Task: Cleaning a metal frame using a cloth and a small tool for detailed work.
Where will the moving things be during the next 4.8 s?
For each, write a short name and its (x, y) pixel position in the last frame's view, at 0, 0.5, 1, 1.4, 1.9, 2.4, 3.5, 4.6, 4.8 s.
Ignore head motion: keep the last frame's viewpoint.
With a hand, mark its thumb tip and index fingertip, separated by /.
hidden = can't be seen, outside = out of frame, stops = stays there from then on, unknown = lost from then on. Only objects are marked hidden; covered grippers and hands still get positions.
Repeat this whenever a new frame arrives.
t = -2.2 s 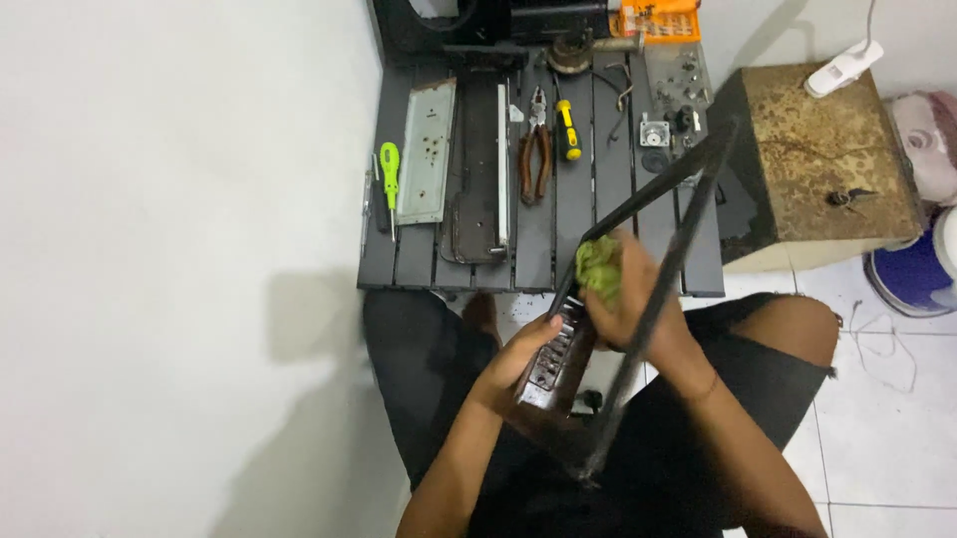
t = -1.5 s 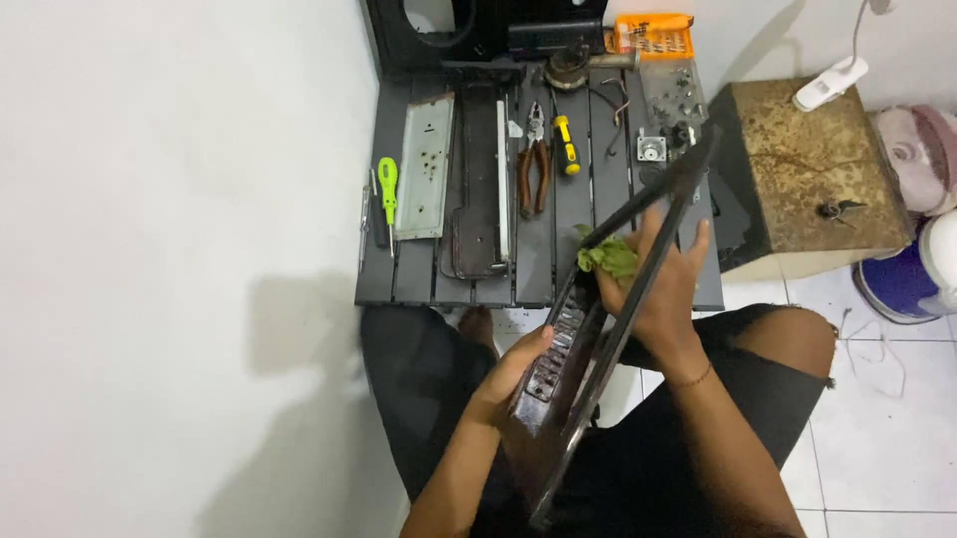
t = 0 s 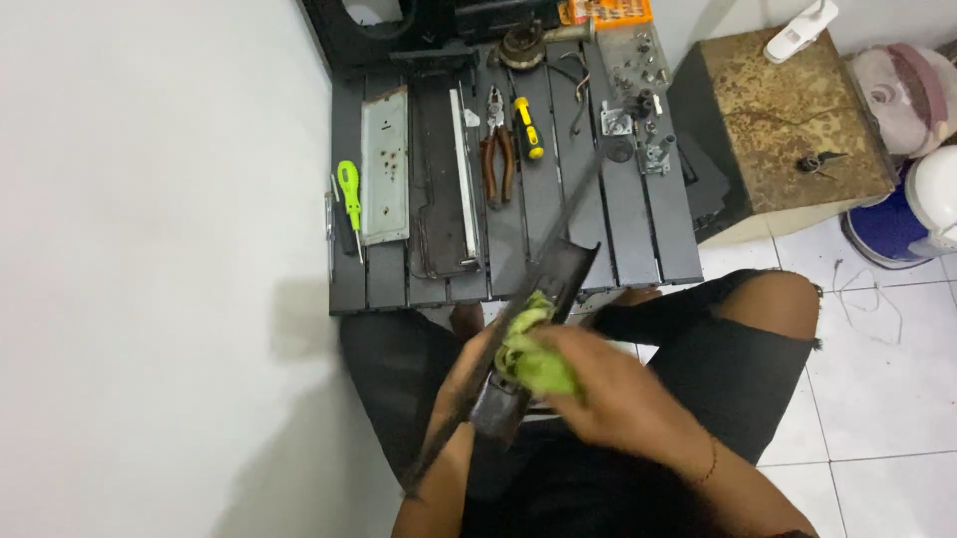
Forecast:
rusty black metal frame: (516, 329) (611, 289) (599, 284) (572, 272) (614, 279) (598, 258) (595, 276) (625, 298) (616, 295)
green cloth: (532, 351) (547, 332) (548, 311) (520, 378) (541, 358) (532, 345) (566, 297) (541, 288) (522, 347)
left hand: (499, 308)/(533, 319) (514, 311)/(546, 320) (524, 302)/(563, 308) (503, 302)/(543, 350) (527, 305)/(540, 303) (519, 299)/(534, 299) (508, 291)/(560, 303) (502, 285)/(571, 302) (493, 282)/(551, 308)
right hand: (545, 398)/(536, 335) (541, 356)/(548, 295) (555, 315)/(555, 261) (537, 388)/(513, 345) (552, 349)/(547, 321) (550, 333)/(550, 316) (601, 290)/(604, 267) (539, 316)/(537, 266) (512, 387)/(505, 338)

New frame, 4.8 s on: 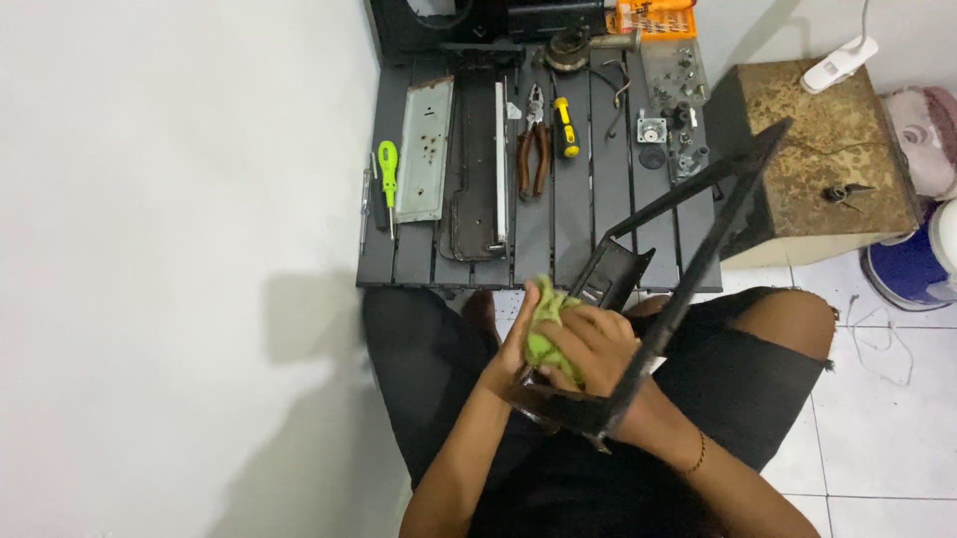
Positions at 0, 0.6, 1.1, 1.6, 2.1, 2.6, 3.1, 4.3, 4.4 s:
rusty black metal frame: (643, 296) (641, 298) (637, 292) (656, 313) (657, 301) (659, 309) (673, 284) (606, 302) (602, 301)
green cloth: (550, 332) (590, 282) (559, 301) (582, 277) (548, 342) (558, 326) (729, 314) (674, 212) (714, 208)
left hand: (523, 271)/(577, 302) (525, 289)/(588, 315) (523, 283)/(567, 299) (536, 286)/(593, 317) (520, 283)/(569, 312) (549, 266)/(556, 283) (539, 325)/(532, 291) (520, 356)/(509, 319) (519, 356)/(509, 316)
right hand: (536, 369)/(535, 320) (578, 311)/(578, 271) (562, 327)/(561, 285) (578, 324)/(578, 280) (537, 373)/(528, 342) (573, 354)/(555, 335) (790, 305)/(774, 280) (678, 235)/(679, 209) (714, 238)/(745, 185)

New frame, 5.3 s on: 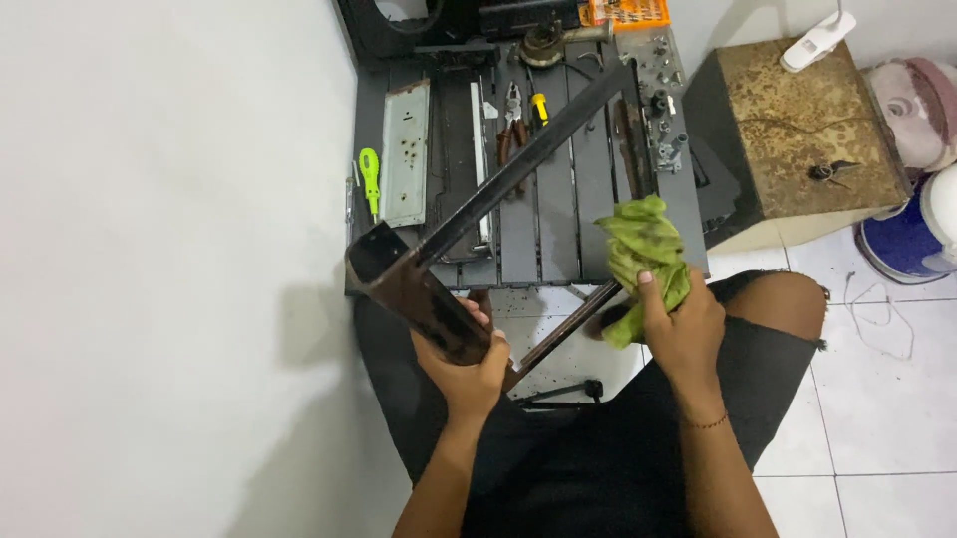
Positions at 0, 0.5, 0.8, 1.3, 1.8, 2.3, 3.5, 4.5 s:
rusty black metal frame: (523, 232) (504, 213) (511, 213) (524, 221) (531, 229) (520, 229) (514, 218) (506, 220)
green cloth: (643, 262) (567, 344) (553, 361) (621, 301) (656, 292) (745, 279) (781, 292) (669, 266)
left hand: (498, 336)/(464, 313) (505, 326)/(458, 311) (501, 331)/(475, 310) (514, 333)/(484, 316) (501, 331)/(480, 313) (492, 326)/(472, 310) (461, 303)/(444, 288) (470, 310)/(435, 285)
right hand: (640, 273)/(663, 288) (553, 342)/(541, 345) (540, 378)/(540, 351) (586, 325)/(594, 310) (635, 300)/(651, 277) (770, 270)/(744, 255) (787, 288)/(800, 262) (646, 258)/(675, 253)

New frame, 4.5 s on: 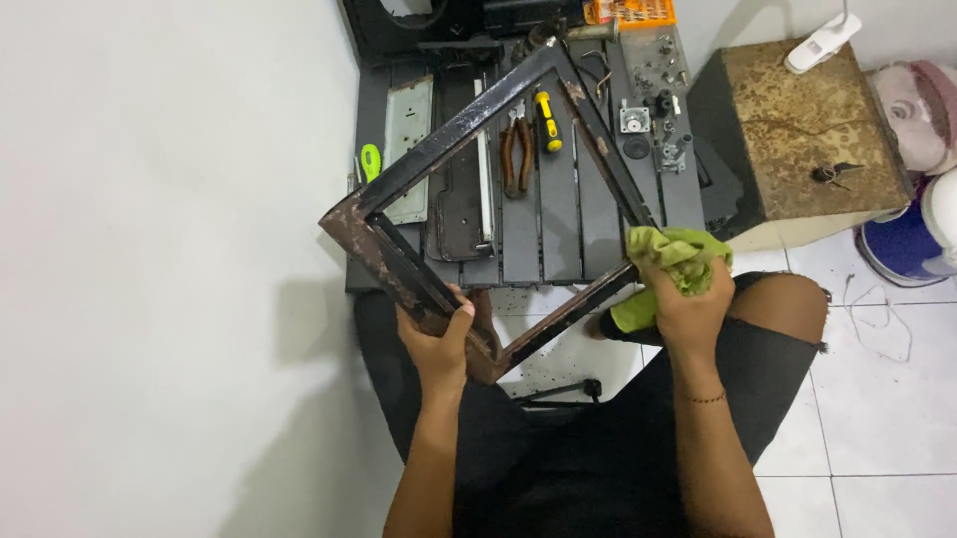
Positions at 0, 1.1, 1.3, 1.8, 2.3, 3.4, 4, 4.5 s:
rusty black metal frame: (508, 217) (510, 215) (512, 215) (508, 211) (521, 205) (516, 203) (499, 186) (511, 187)
green cloth: (673, 266) (655, 287) (584, 329) (579, 327) (606, 298) (602, 293) (551, 349) (568, 336)
left hand: (470, 307)/(436, 281) (486, 310)/(447, 285) (489, 308)/(448, 283) (489, 308)/(438, 278) (497, 305)/(454, 278) (497, 309)/(454, 281) (494, 295)/(441, 278) (496, 285)/(442, 262)
right hand: (649, 258)/(679, 253) (654, 266)/(648, 261) (580, 313)/(587, 309) (564, 320)/(574, 306) (628, 273)/(624, 275) (612, 268)/(622, 274) (548, 347)/(552, 321) (567, 319)/(580, 323)

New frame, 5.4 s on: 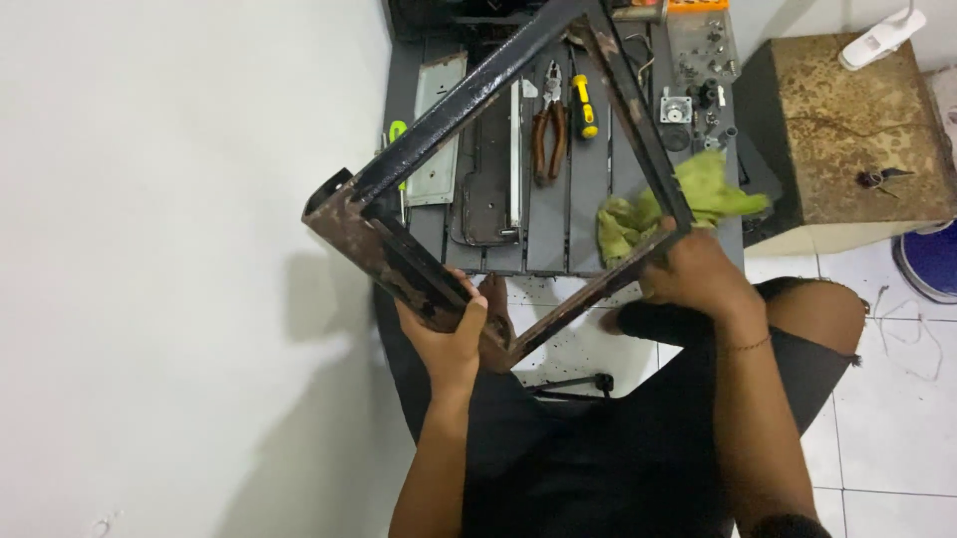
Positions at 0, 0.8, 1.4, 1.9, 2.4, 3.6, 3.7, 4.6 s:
rusty black metal frame: (516, 191) (628, 159) (636, 172) (637, 171) (643, 171) (607, 192) (621, 191) (542, 158)
green cloth: (670, 209) (648, 217) stops
black-handled flat screwdriver: hidden (387, 181) (387, 181) (387, 181) (382, 177) (526, 283) (532, 294) (659, 337)
left hand: (484, 296)/(436, 267) (542, 259)/(510, 236) (543, 275)/(509, 239) (545, 276)/(507, 230) (546, 279)/(505, 228) (509, 277)/(485, 228) (515, 280)/(497, 234) (503, 263)/(451, 227)
right hand: (642, 272)/(660, 241) (490, 282)/(500, 267) (388, 237)/(403, 238) (389, 222)/(406, 216) (377, 217)/(401, 212) (550, 317)/(546, 307) (556, 325)/(545, 318) (663, 337)/(638, 314)

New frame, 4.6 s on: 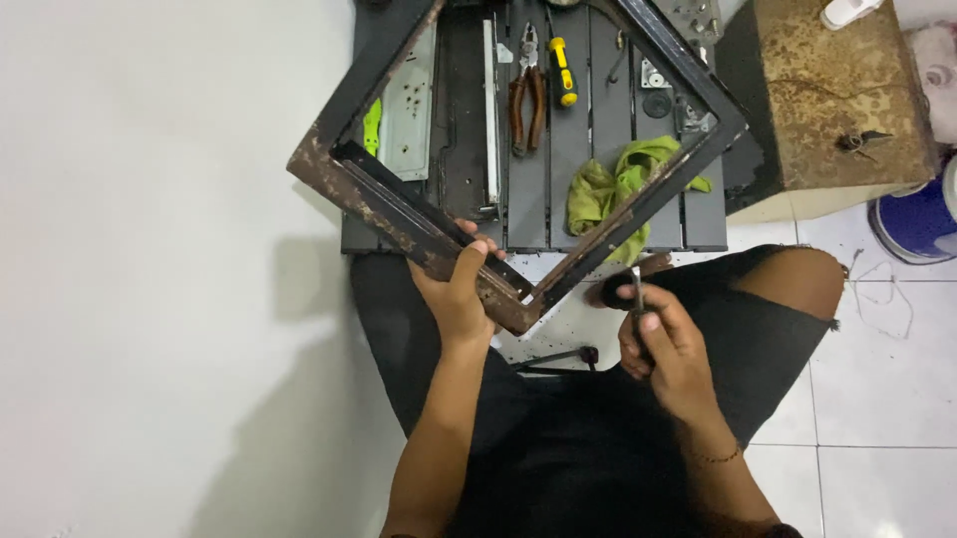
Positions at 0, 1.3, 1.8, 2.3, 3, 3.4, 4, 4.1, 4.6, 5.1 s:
rusty black metal frame: (520, 134) (521, 140) (524, 139) (520, 143) (517, 146) (518, 139) (503, 131) (504, 131) (500, 132) (494, 125)
black-handled flat screwdriver: (640, 317) (631, 321) (654, 311) (678, 289) (690, 291) (655, 310) (593, 344) (595, 338) stops
left hand: (484, 245)/(428, 209) (493, 257)/(471, 243) (497, 260)/(467, 240) (485, 263)/(464, 244) (492, 268)/(463, 246) (493, 261)/(461, 241) (502, 245)/(449, 236) stops
right hand: (646, 316)/(622, 293) (612, 286)/(601, 291) (629, 276)/(614, 286) (660, 250)/(642, 256) (665, 255)/(647, 264) (626, 282)/(613, 289) (571, 308)/(552, 310) (574, 299)/(557, 303) stops

